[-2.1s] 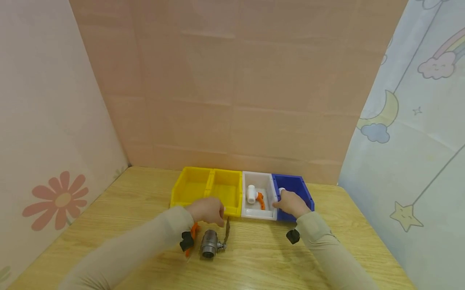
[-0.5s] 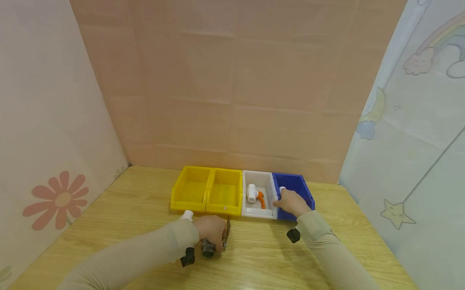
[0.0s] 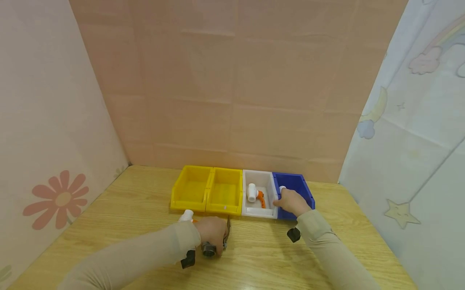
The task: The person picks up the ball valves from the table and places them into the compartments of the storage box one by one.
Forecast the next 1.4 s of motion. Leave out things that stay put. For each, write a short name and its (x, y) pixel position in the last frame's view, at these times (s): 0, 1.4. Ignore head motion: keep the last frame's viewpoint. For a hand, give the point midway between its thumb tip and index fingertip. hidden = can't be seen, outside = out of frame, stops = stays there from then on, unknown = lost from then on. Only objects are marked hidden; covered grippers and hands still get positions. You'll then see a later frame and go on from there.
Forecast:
metal ball valve: (211, 246) (213, 221)
left hand: (223, 255) (223, 228)

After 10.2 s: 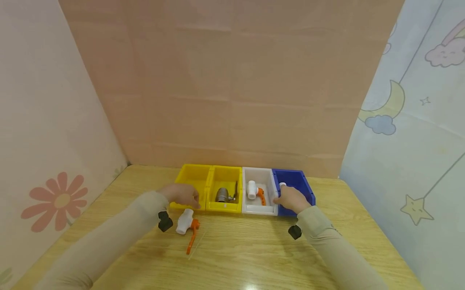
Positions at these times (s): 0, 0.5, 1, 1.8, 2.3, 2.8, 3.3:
white ball valve with orange handle: (187, 224) (187, 224) (187, 224) (187, 225) (187, 225) (185, 223) (181, 200)
left hand: (199, 210) (194, 217) (194, 224) (194, 228) (193, 227) (190, 225) (183, 203)

